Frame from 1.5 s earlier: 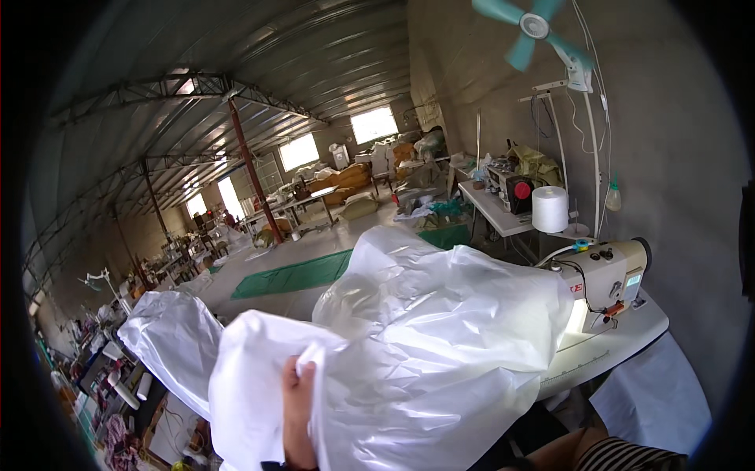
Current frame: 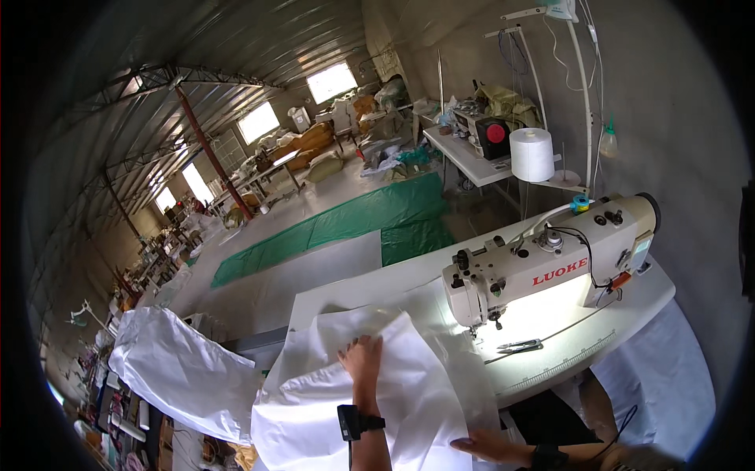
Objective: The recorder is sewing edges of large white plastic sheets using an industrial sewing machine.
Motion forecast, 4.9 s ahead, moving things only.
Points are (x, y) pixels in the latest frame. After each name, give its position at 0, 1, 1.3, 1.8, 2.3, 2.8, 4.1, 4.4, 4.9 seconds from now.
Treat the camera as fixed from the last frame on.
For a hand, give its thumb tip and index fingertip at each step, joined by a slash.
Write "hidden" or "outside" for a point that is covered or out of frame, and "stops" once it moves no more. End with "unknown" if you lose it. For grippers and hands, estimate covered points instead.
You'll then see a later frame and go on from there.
large white plastic sheet: (366, 400) (396, 408) (423, 419) (432, 414) (432, 412) (433, 411) (412, 415) stops
left hand: (379, 341)/(365, 341) (424, 347)/(418, 349) (437, 363)/(432, 364) (468, 348)/(464, 347) (472, 343)/(468, 342) (484, 355)/(491, 347) (478, 367)/(477, 353) (482, 368)/(473, 347) (479, 369)/(471, 349)
right hand: (453, 451)/(453, 440) (495, 467)/(491, 466) (520, 440)/(514, 430) (495, 425)/(492, 424) (505, 420)/(501, 426) (503, 429)/(502, 401) (494, 415)/(492, 391) (486, 406)/(486, 383) (486, 400)/(486, 387)

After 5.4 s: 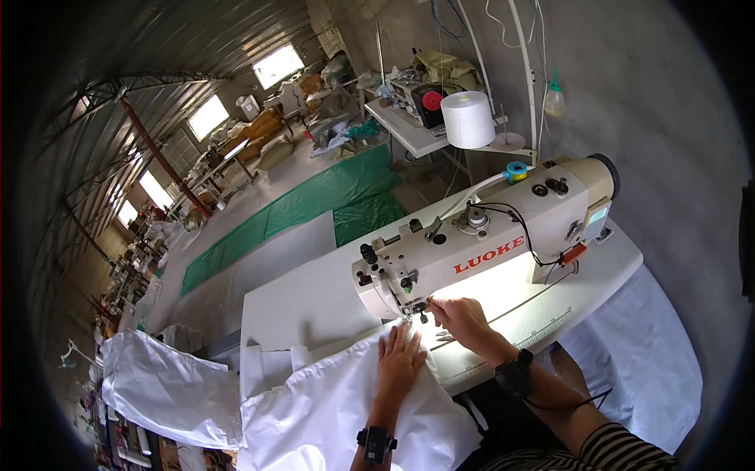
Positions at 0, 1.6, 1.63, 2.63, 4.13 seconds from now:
large white plastic sheet: (354, 406) (346, 424) (345, 424) (341, 443) (349, 425)
left hand: (425, 353)/(417, 332) outside outside outside outside
right hand: (428, 308)/(433, 311) (470, 450)/(471, 443) (470, 452)/(472, 445) outside outside

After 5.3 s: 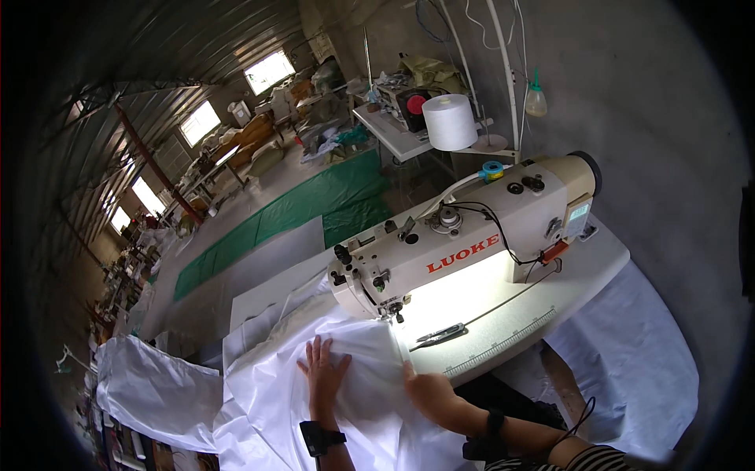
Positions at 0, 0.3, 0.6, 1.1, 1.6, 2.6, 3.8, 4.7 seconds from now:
large white plastic sheet: (324, 389) (316, 378) (329, 392) (326, 403) (329, 402) (330, 404) (324, 392) (308, 367)
left hand: (348, 360)/(329, 342) (338, 335)/(324, 318) (433, 443)/(408, 440) (360, 466)/(361, 466) (415, 452)/(393, 443) outside outside (409, 391)/(408, 387)
right hand: (417, 386)/(409, 362) (408, 364)/(405, 343) (468, 430)/(471, 408) (455, 447)/(449, 433) outside/(440, 469) outside (424, 414)/(421, 398) (404, 356)/(402, 346)

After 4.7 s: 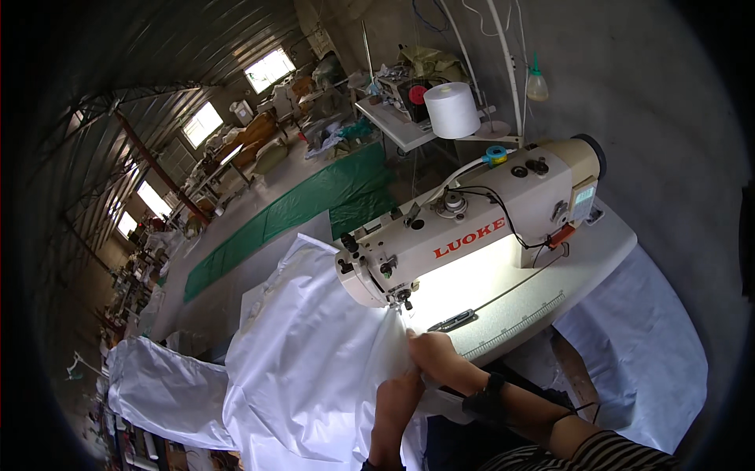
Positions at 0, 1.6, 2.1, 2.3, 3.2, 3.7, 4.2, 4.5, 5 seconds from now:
large white plastic sheet: (319, 359) (331, 380) (332, 389) (332, 388) (331, 387) (315, 406) (327, 402) (330, 385) (331, 378)
left hand: (420, 380)/(419, 376) (380, 463)/(370, 459) (449, 465)/(436, 456) (416, 432)/(390, 426) (426, 463)/(417, 453) (454, 445)/(448, 437) (458, 442)/(455, 433) (464, 444)/(462, 427) (466, 446)/(467, 428)
right hand: (414, 345)/(412, 335) (492, 464)/(488, 462) (476, 468)/(476, 466) outside outside outside (480, 413)/(488, 378) (478, 437)/(483, 430) (460, 422)/(445, 444)

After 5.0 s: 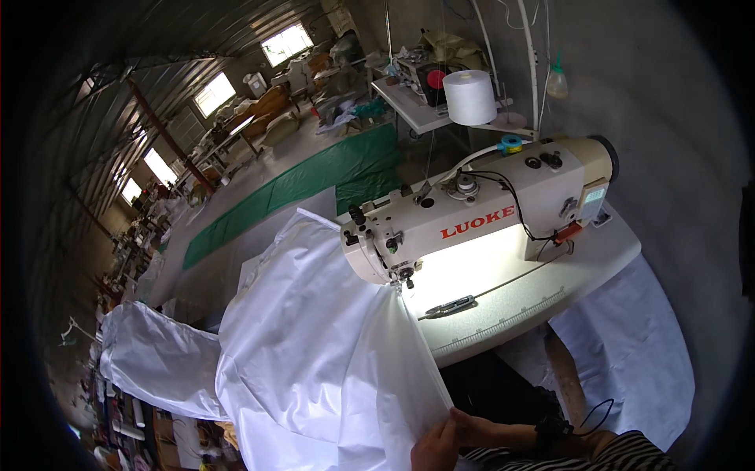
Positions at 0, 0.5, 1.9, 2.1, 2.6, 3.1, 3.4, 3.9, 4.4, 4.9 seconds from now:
large white plastic sheet: (324, 353) (324, 351) (312, 341) (315, 342) (314, 339) (311, 334) (311, 333) (314, 326) (309, 338) (301, 342)
left hand: (453, 434)/(455, 416) (455, 433)/(457, 413) (374, 329)/(373, 319) (430, 379)/(419, 365) (403, 379)/(393, 365) (370, 328)/(358, 310) (369, 321)/(357, 303) (403, 389)/(408, 383) (344, 438)/(342, 424) (220, 374)/(203, 362)
right hand: (449, 410)/(432, 430) (444, 387)/(440, 360) (418, 344)/(420, 328) (434, 367)/(442, 363) (430, 353)/(425, 338) (412, 320)/(407, 304) (415, 324)/(408, 308) (421, 359)/(431, 356) (369, 401)/(367, 385) (376, 403)/(372, 405)

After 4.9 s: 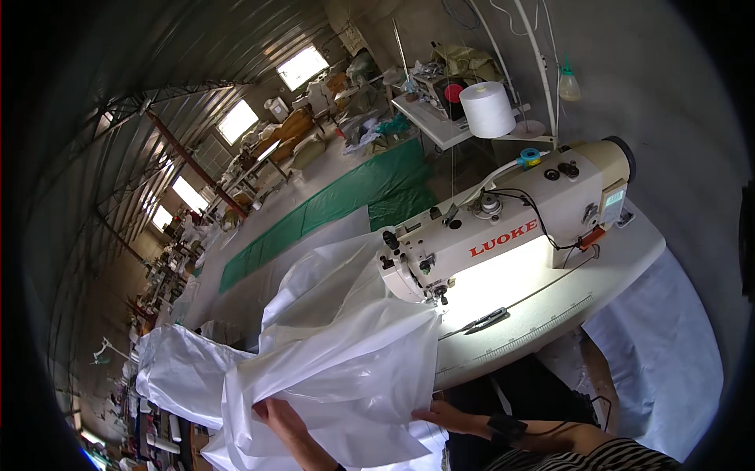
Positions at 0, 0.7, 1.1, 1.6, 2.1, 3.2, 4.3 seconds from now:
large white plastic sheet: (342, 359) (356, 340) (351, 336) (353, 332) (355, 329) (354, 339) (348, 345)
metal thread snips: (486, 320) (486, 320) (486, 320) (486, 320) (486, 320) (486, 320) (461, 319)
left hand: (264, 391)/(247, 380) (362, 364)/(356, 351) (417, 375)/(413, 358) (419, 339)/(424, 334) (419, 346)/(425, 339) (438, 369)/(443, 364) (379, 330)/(383, 326)
right hand: (414, 414)/(411, 416) (425, 439)/(437, 449) (415, 445)/(419, 440) (613, 170)/(608, 156) (636, 176)/(633, 174) (629, 158)/(630, 170) (456, 328)/(463, 314)

